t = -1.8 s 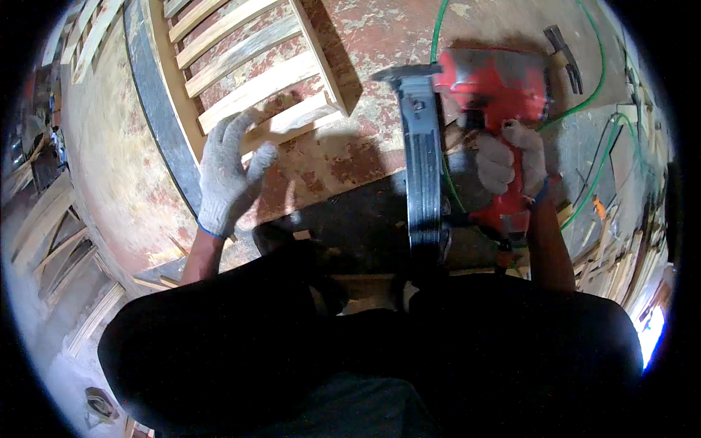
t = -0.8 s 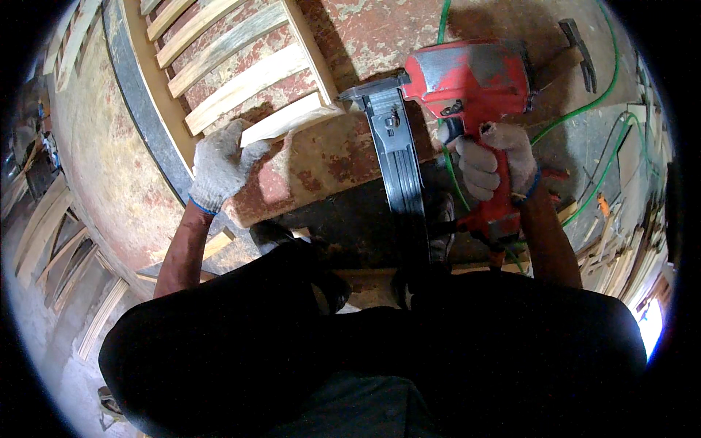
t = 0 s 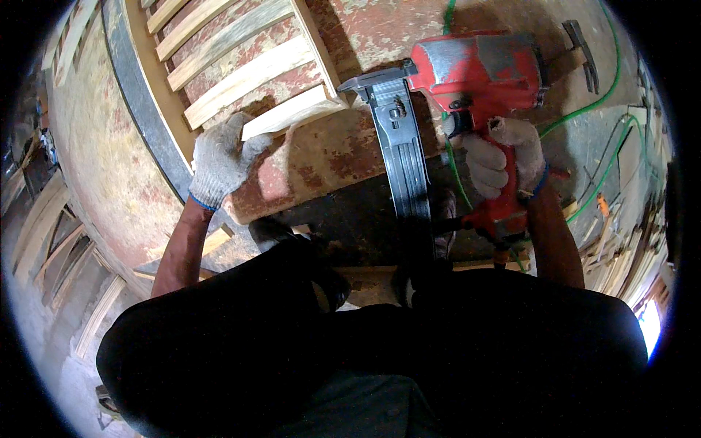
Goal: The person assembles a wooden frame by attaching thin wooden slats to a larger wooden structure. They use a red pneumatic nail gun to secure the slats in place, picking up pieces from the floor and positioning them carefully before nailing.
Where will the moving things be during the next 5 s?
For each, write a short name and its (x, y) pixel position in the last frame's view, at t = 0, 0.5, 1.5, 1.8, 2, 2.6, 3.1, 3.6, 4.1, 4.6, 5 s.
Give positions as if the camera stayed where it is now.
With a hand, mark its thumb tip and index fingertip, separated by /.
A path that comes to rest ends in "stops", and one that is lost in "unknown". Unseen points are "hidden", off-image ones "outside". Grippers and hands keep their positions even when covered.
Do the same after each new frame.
red pneumatic nail gun: (473, 115) (481, 106) (488, 88) stops
slatted wooden frame: (225, 42) (223, 38) (226, 37) (169, 115) (171, 87) (204, 95) (237, 121) (229, 89) (237, 85) stops
left hand: (271, 137)/(256, 122) (272, 137)/(258, 122) (177, 107)/(180, 122) (190, 169)/(206, 166) (187, 178)/(176, 161) (205, 185)/(200, 174) (224, 135)/(228, 91) (308, 5)/outside (313, 10)/outside (337, 21)/(365, 2) (346, 24)/(378, 12)
right hand: (501, 119)/(454, 128) (509, 99)/(482, 117) (347, 162)/(330, 163) (330, 51)/(324, 53) outside (474, 85)/(495, 64) (343, 100)/(368, 99) (310, 55)/(347, 69) (314, 50)/(336, 60) (316, 50)/(334, 55) (315, 48)/(333, 52)

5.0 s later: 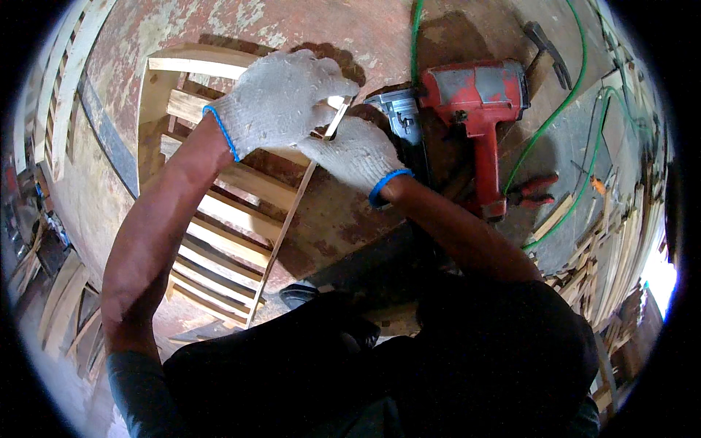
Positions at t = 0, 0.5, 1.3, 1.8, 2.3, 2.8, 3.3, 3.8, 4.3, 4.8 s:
red pneumatic nail gun: (466, 126) (466, 126) (466, 126) (465, 122) (463, 124) (409, 119) (391, 127) (373, 139) (364, 148) (365, 148)
slatted wooden frame: (239, 188) (237, 191) (232, 203) (236, 184) (209, 182) stops
left hand: (322, 111)/(347, 89) (318, 111)/(347, 94) (314, 110)/(334, 70) (161, 100)/(154, 100) (154, 83)/(138, 63) (217, 56)/(219, 27) (214, 53)/(229, 28) (221, 45)/(236, 32) (220, 47)/(234, 35) (221, 44)/(229, 34)
right hand: (300, 140)/(317, 132) (300, 139)/(304, 125) (355, 145)/(364, 136) (474, 136)/(491, 128) (464, 140)/(479, 139) (420, 135)/(423, 160) (410, 129)/(405, 161) (397, 131)/(390, 164) (373, 149)/(374, 168) (377, 157)/(343, 137)

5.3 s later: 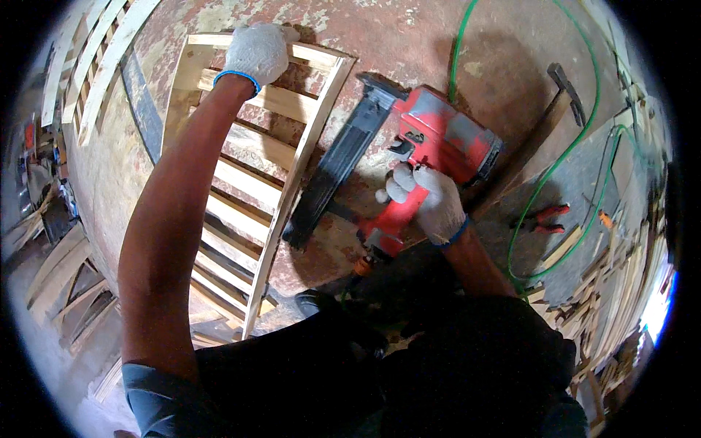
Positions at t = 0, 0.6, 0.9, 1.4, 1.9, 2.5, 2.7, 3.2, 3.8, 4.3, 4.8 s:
slatted wooden frame: (241, 175) (240, 191) (248, 175) (236, 210) (189, 194) (204, 174) (208, 163) stops
wooden slat with dark bark and knot: hidden hidden hidden hidden (248, 363) (248, 363) (248, 363) (248, 363) (257, 353) (267, 343) (253, 334)
left hand: (277, 49)/(294, 35) (188, 227)/(173, 205) (180, 228)/(168, 222) (176, 264)/(179, 268) (175, 251)/(180, 258) (197, 232)/(201, 234) (203, 224)/(208, 227) (210, 217)/(218, 219) (300, 352)/(301, 347) (287, 340)/(289, 336) (275, 336)/(276, 330)
right hand: (410, 175)/(401, 175) (428, 197)/(423, 203) (364, 222)/(361, 233) (302, 228)/(290, 235) (339, 202)/(339, 204) (427, 183)/(416, 180) (433, 154)/(414, 153) (458, 141)/(441, 144) (413, 88)/(429, 91) (360, 192)/(356, 185) (349, 189)/(346, 177)

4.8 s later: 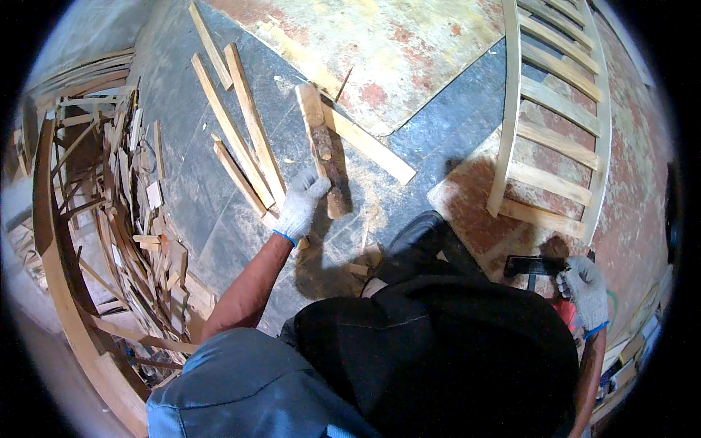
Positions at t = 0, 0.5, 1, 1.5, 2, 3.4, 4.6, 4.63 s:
slatted wooden frame: (559, 109) (559, 109) (559, 109) (559, 109) (559, 109) (600, 142) (595, 149) (595, 149)
short pale wooden slat: (365, 142) (365, 142) (365, 142) (365, 142) (362, 142) (555, 111) (552, 209) (551, 210)
wooden slat with dark bark and knot: (323, 151) (345, 139) (356, 185) (322, 213) (322, 231) hidden hidden hidden
left hand: (326, 180)/(328, 175) (340, 183)/(326, 169) (299, 188)/(295, 186) (335, 184)/(332, 171) (364, 155)/(375, 130) (556, 115)/(542, 114) (555, 226)/(560, 213) (554, 226)/(558, 212)
right hand: (569, 272)/(567, 263) (569, 273)/(566, 267) (570, 270)/(567, 266) (577, 275)/(575, 270) (582, 264)/(579, 267) (566, 252)/(563, 260) (594, 258)/(580, 252) (595, 258)/(580, 251)

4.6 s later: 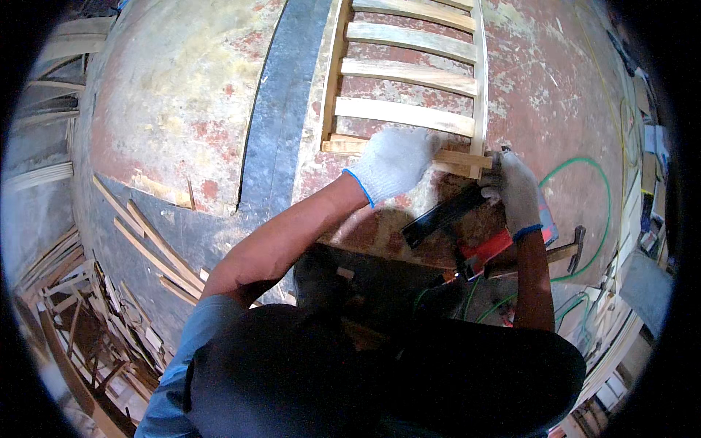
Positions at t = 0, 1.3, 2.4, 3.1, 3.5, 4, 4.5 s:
slatted wooden frame: (407, 60) (422, 79) (425, 81) (419, 86) (449, 89) (430, 76) (430, 76)
short pale wooden slat: (411, 154) (442, 168) (446, 161) (449, 163) (452, 166) (437, 132) (423, 149)
left hand: (426, 165)/(423, 150) (416, 173)/(415, 152) (418, 160)/(412, 138) (417, 167)/(407, 146) (423, 170)/(416, 150) (420, 141)/(405, 123) (422, 164)/(422, 128)
right hand: (506, 152)/(488, 159) (457, 133)/(465, 148) (445, 128)/(460, 136) (435, 127)/(446, 125) (560, 202)/(556, 203) (540, 245)/(541, 253) (545, 266)/(538, 273)

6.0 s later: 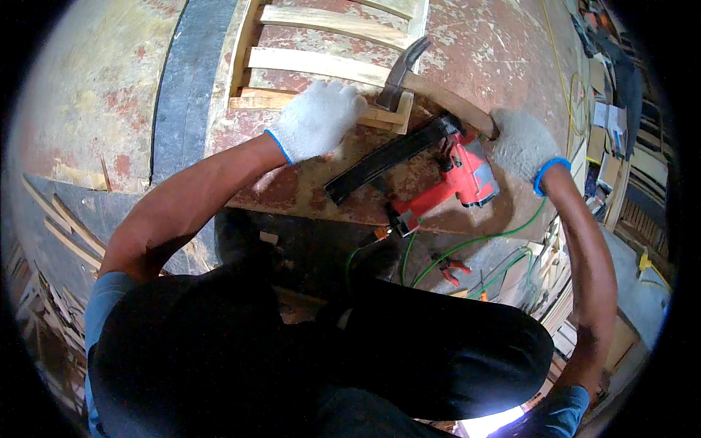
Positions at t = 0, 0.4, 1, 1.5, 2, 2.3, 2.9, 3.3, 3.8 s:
slatted wooden frame: (329, 44) (333, 48) (346, 44) (351, 43) (351, 39) (343, 37) (341, 46) stops
claw hammer with wooden handle: (444, 99) (451, 95) (447, 109) (466, 148) (433, 166) (423, 165) (427, 209) (417, 188) (471, 251)
short pale wooden slat: (323, 107) (321, 110) (321, 113) (319, 109) (315, 106) (309, 104) stops
left hand: (337, 126)/(343, 109) (341, 124)/(351, 107) (346, 126)/(340, 108) (346, 128)/(340, 108) (339, 129)/(331, 110) (329, 128)/(324, 106) (334, 127)/(333, 101) (330, 128)/(330, 104) (328, 126)/(325, 106)
right hand: (494, 135)/(499, 126) (493, 135)/(498, 124) (490, 159)/(493, 149) (471, 205)/(481, 192) (451, 212)/(458, 204) (438, 214)/(446, 208) (443, 232)/(456, 224) (448, 206)/(458, 195) (462, 246)/(467, 247)

